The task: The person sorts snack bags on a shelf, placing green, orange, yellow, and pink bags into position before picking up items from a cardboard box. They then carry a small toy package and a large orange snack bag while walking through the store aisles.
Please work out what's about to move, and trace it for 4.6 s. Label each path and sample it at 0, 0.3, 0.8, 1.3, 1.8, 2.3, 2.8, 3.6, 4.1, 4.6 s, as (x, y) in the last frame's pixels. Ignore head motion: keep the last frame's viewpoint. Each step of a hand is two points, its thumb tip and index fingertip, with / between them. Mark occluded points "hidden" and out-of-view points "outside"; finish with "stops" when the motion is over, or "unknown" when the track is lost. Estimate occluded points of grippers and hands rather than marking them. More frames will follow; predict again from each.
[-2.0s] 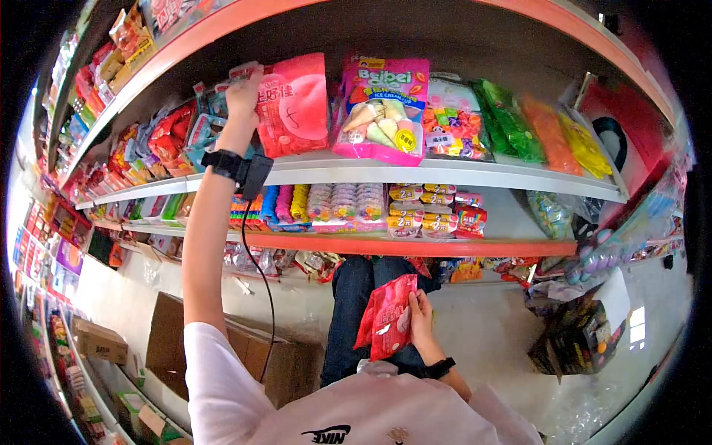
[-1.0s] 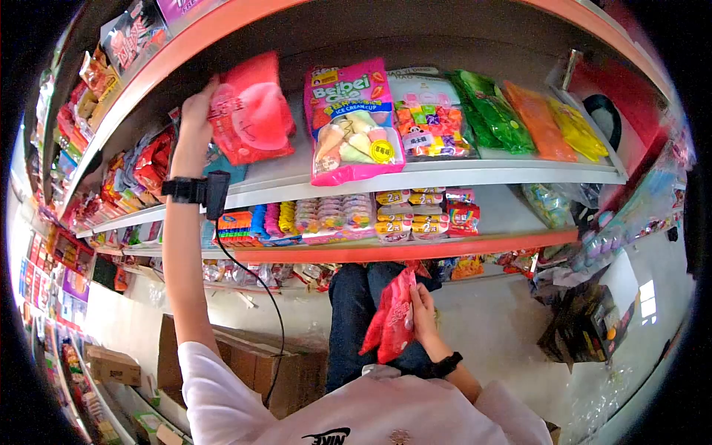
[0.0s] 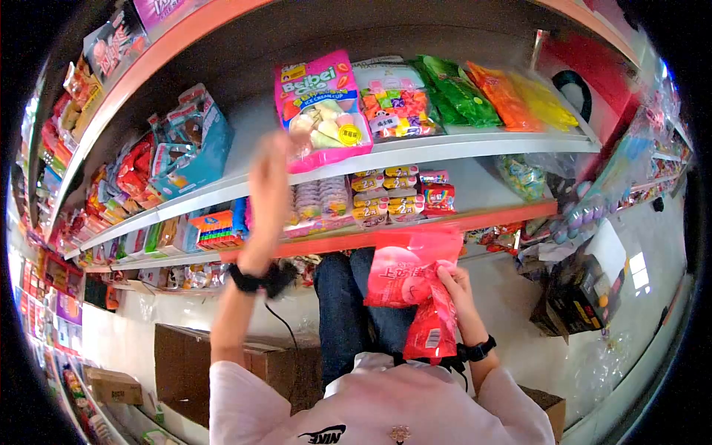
bunch of red snack bags: (432, 328) (424, 332) (419, 205) (358, 112) (280, 123) (378, 141) (501, 250) (503, 263) (516, 272) (518, 282)
pink peach candy bags: (407, 267) (399, 277) (344, 146) (303, 124) (238, 135) (291, 117) (440, 196) (447, 208) (467, 215) (467, 224)
pink Beibei marshmallow bags: (323, 109) (323, 109) (311, 93) (280, 106) (258, 120) (237, 134) (256, 109) (250, 127) (248, 118) (241, 118)
left hand: (297, 148)/(307, 144) (272, 84)/(283, 96) (284, 71)/(303, 80) (286, 96)/(288, 84) (235, 102)/(245, 102) (255, 85)/(251, 71) (301, 154)/(294, 139) (309, 105)/(309, 98) (320, 91)/(313, 85) (369, 66)/(371, 72)
right hand: (438, 269)/(430, 270) (429, 281)/(421, 285) (412, 145)/(384, 146) (355, 112)/(340, 101) (278, 130)/(271, 118) (338, 138)/(328, 125) (474, 222)/(464, 209) (481, 240)/(473, 230) (488, 252)/(482, 242) (494, 262)/(488, 250)

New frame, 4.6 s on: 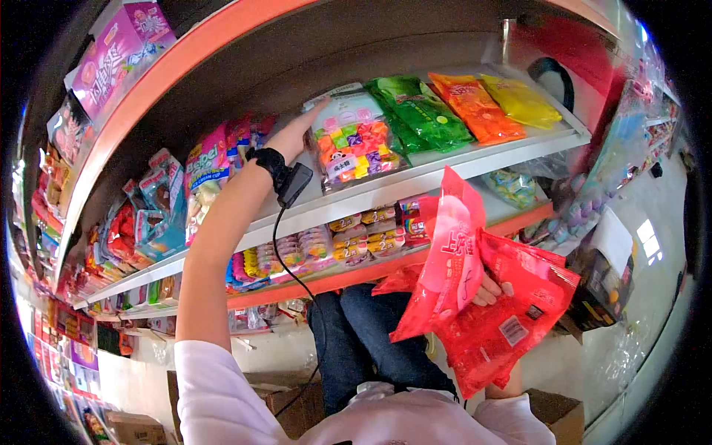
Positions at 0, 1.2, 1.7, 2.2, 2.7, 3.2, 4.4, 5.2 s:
bunch of red snack bags: (508, 311) (498, 320) (503, 317) (429, 152) (373, 112) (376, 135) (543, 227) (574, 232)
pink peach candy bags: (447, 258) (430, 266) (437, 257) (327, 145) (310, 127) (323, 140) (339, 151) (339, 148)
clear bags of multicolored candy: (353, 139) (295, 162) (286, 163) (267, 154) stops
left hand: (319, 105)/(326, 107) (298, 113)/(282, 105) (326, 155)/(319, 147) (314, 165)/(316, 147) (282, 92)/(316, 100) (323, 118)/(324, 121) (385, 141)/(371, 134) (377, 149)/(364, 146)
right hand: (480, 295)/(473, 281) (480, 304)/(474, 290) (493, 289)/(481, 270) (419, 122)/(399, 121) (360, 96)/(344, 99) (356, 94)/(339, 99) (516, 128)/(481, 119) (566, 159)/(530, 137)

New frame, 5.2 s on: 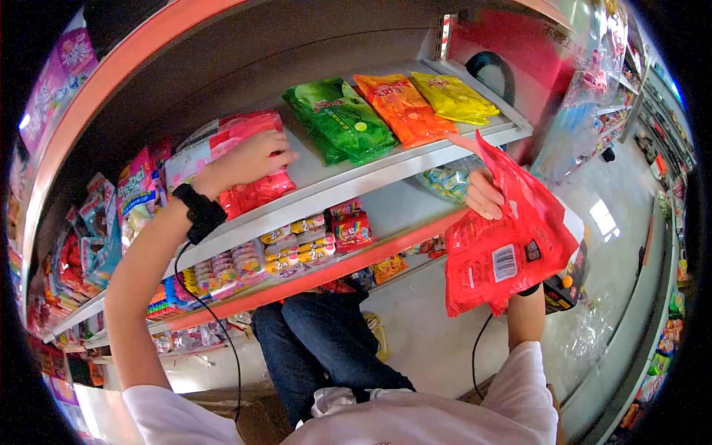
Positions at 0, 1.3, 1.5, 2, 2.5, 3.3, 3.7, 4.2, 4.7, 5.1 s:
bunch of red snack bags: (508, 236) (513, 237) (511, 234) (518, 245) (528, 257) (524, 259) (532, 266) (543, 275) (533, 240) (493, 91)
pink peach candy bags: (251, 165) (261, 134) stops
green snack bags: (339, 120) (321, 128) (328, 138) (315, 135) (301, 128) stops
orange candy bags: (404, 109) (404, 109) (404, 109) (404, 109) (407, 108) (378, 119) (364, 114) stops
yellow snack bags: (454, 97) (454, 97) (454, 97) (454, 97) (454, 97) (454, 97) (454, 97) (454, 99) (425, 105) (427, 102)
left hand: (292, 161)/(281, 158) (294, 95)/(272, 101) (353, 102)/(337, 92) (366, 130)/(352, 119) (393, 116)/(382, 116) (426, 122)/(414, 112) (437, 103)/(413, 113) (461, 111)/(447, 114) (427, 109)/(402, 120) (461, 130)/(440, 96)
right hand: (496, 159)/(454, 138) (500, 167)/(471, 155) (498, 166)/(468, 154) (507, 175)/(480, 162) (520, 188)/(493, 173) (517, 192)/(490, 178) (533, 212)/(510, 200) (548, 223)/(528, 213) (538, 166)/(517, 173) (496, 50)/(489, 55)

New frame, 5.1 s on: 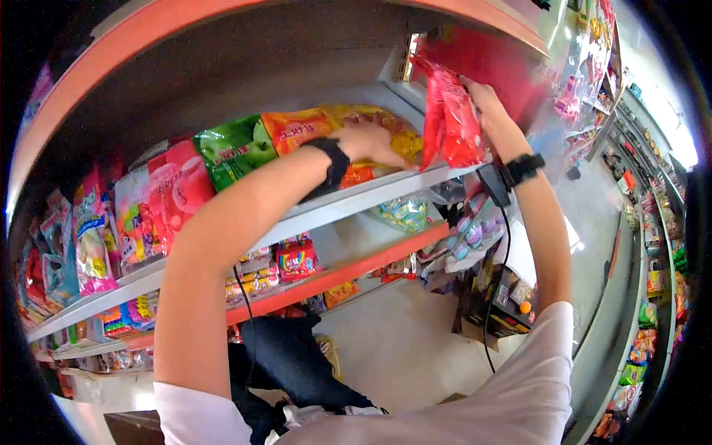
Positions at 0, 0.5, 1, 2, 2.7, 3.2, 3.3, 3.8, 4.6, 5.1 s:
bunch of red snack bags: (452, 120) (423, 116) (419, 129) hidden hidden hidden hidden hidden hidden hidden
large open cardboard box: hidden (128, 412) (128, 412) outside outside outside outside outside stops
large flat orange snack bag: hidden hidden hidden outside outside outside outside outside outside (167, 387)
left hand: (411, 163)/(393, 125) (402, 170)/(403, 138) (393, 196)/(390, 165) outside outside (279, 441)/(271, 434) (280, 441)/(273, 436) outside outside (236, 418)/(243, 418)
right hand: (459, 76)/(451, 81) (427, 91)/(438, 88) (395, 119)/(399, 116) (273, 238)/(268, 221) outside outside outside outside (210, 443)/(202, 442) (207, 380)/(210, 362)

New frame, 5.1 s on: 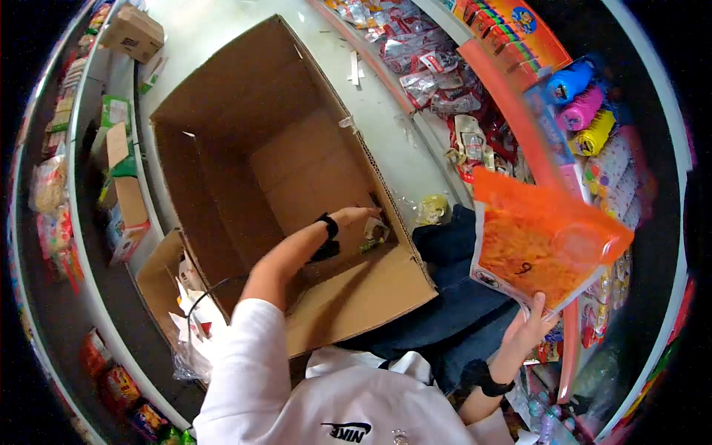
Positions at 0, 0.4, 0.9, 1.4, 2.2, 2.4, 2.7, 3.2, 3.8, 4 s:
large flat orange snack bag: (543, 243) (536, 215) (550, 246) (541, 391) (552, 276) (557, 272) (568, 282) (558, 274) (530, 264) (524, 248)
small white toy package: hidden (368, 213) (322, 151) (296, 87) (525, 264) (517, 278) (519, 278) (509, 274) (493, 224) hidden
small green and yellow candy toy: (374, 236) (374, 236) (374, 236) (374, 236) (374, 236) (374, 236) (374, 232) (377, 235) (313, 196) (227, 252)
left hand: (368, 216)/(365, 218) (376, 221)/(379, 219) (313, 164)/(319, 171) (259, 130)/(287, 124) (332, 173)/(336, 175) (367, 225)/(360, 214) (380, 239)/(367, 222) (376, 243)/(371, 238) (339, 187)/(336, 193) (251, 217)/(261, 218)
right hand: (538, 294)/(554, 287) (538, 275)/(550, 265) (535, 294)/(548, 279) (519, 351)/(531, 308) (541, 295)/(532, 268) (543, 277)/(537, 258) (548, 266)/(540, 262) (543, 274)/(540, 257) (526, 259)/(517, 228) (521, 251)/(509, 222)

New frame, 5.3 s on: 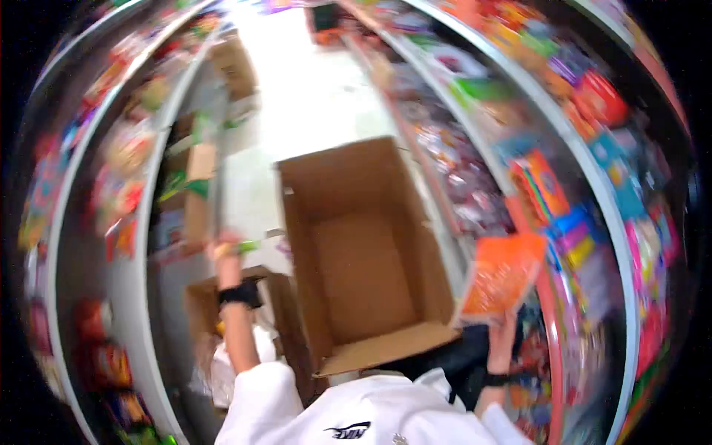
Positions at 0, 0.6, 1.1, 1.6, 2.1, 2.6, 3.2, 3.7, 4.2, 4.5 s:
large flat orange snack bag: (503, 278) (491, 288) (492, 296) (506, 313) (539, 356) (536, 405) hidden hidden hidden outside
small green and yellow candy toy: (238, 248) (293, 353) (340, 362) (337, 302) hidden hidden hidden hidden hidden hidden
left hand: (217, 232)/(226, 229) (255, 328)/(267, 332) (328, 328)/(345, 335) (300, 268)/(331, 280) (490, 315)/(498, 322) (531, 394)/(525, 402) (543, 355)/(532, 368) unknown
right hand: (503, 317)/(505, 305) (503, 316)/(498, 306) (502, 323)/(495, 309) (515, 340)/(510, 326) (538, 383)/(535, 377) (519, 434)/(520, 425) unknown

